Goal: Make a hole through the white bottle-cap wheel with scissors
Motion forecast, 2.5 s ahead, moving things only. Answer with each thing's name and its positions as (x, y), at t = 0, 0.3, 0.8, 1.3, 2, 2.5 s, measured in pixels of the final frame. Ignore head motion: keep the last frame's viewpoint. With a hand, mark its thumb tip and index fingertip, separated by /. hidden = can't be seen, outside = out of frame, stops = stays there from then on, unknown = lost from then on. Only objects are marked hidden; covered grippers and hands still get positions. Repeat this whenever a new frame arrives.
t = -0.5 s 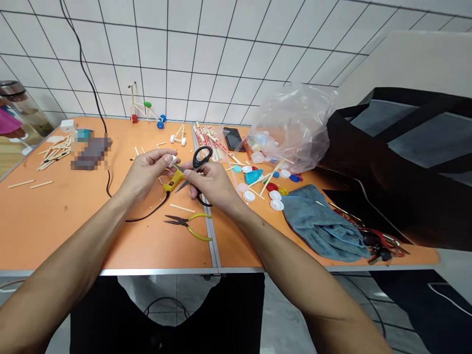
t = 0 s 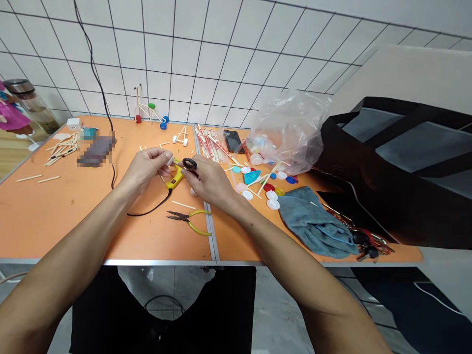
white bottle-cap wheel: (170, 159) (170, 149) (171, 153) (174, 158) (173, 156) (173, 152)
right hand: (181, 168)/(179, 171) (187, 159)/(178, 159) (178, 159)/(176, 163) (181, 165)/(178, 169) (182, 165)/(179, 167) (178, 160)/(177, 167)

